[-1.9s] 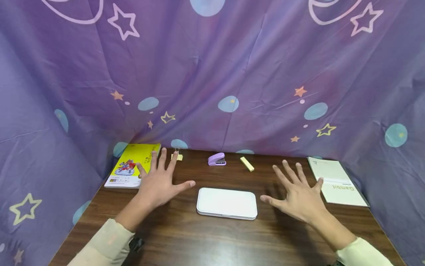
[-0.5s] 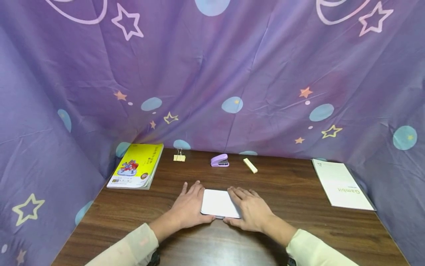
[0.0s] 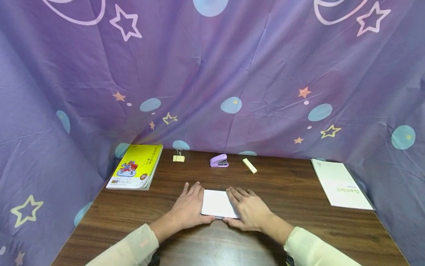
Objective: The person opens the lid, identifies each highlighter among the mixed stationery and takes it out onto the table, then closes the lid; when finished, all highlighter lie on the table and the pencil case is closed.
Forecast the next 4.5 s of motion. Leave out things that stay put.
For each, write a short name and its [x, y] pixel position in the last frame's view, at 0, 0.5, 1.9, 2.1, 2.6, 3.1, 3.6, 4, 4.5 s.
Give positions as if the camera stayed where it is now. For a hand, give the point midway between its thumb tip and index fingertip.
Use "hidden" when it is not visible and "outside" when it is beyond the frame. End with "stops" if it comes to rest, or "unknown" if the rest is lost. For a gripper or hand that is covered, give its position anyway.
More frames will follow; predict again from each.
white pencil case: [228, 205] [229, 205] [229, 205] [229, 205] [230, 201] stops
left hand: [215, 201] [215, 201] [216, 203] [215, 203] [215, 202] [215, 204] [216, 204] [216, 200] [217, 192]
right hand: [231, 202] [231, 202] [231, 192] [234, 195] [240, 190] [242, 195] stops

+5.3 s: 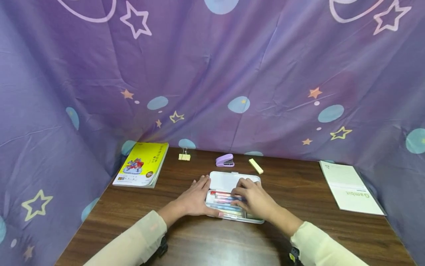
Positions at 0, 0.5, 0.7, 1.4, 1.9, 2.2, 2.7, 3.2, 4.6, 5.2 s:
blue highlighter: [232, 198] [232, 198] [232, 197] [238, 193] [260, 190] [278, 191] [287, 195] stops
right hand: [237, 198] [237, 198] [237, 199] [240, 193] [264, 189] [277, 190] [287, 192] [288, 194] [277, 190] [240, 195]

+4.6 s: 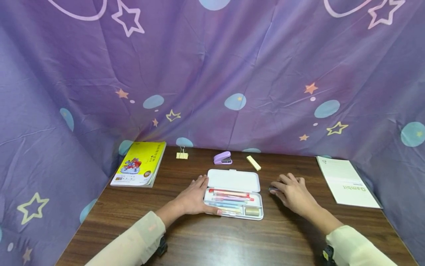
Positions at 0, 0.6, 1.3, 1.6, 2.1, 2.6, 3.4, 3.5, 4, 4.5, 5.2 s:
pink highlighter: [232, 197] [232, 197] [230, 196] [231, 195] [238, 192] [260, 189] [283, 192] stops
right hand: [275, 187] [238, 192] [232, 197] [232, 195] [243, 190] [262, 188] [286, 191] stops

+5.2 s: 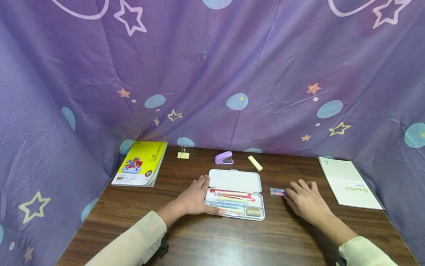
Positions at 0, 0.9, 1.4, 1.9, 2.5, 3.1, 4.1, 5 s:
orange highlighter: [234, 194] [234, 194] [233, 194] [233, 195] [234, 193] [249, 190] [286, 194] [287, 197]
right hand: [290, 192] [251, 190] [233, 193] [232, 193] [233, 191] [251, 188] [288, 191] [290, 195]

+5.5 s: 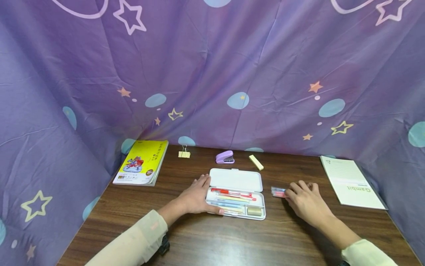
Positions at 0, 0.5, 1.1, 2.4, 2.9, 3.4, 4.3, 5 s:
right hand: [292, 195] [291, 194] [288, 193] [242, 199] [241, 199] [241, 198] [244, 200] [247, 200]

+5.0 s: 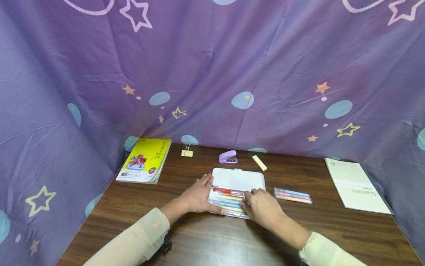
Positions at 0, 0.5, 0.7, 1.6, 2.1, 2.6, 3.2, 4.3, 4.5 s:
yellow highlighter: [237, 198] [235, 197] [235, 198] [232, 198] [233, 195] [246, 193] [269, 197] [293, 203] [293, 203]
right hand: [250, 201] [244, 198] [243, 198] [230, 196] [233, 192] [248, 192] [272, 195] [294, 199] [294, 201]

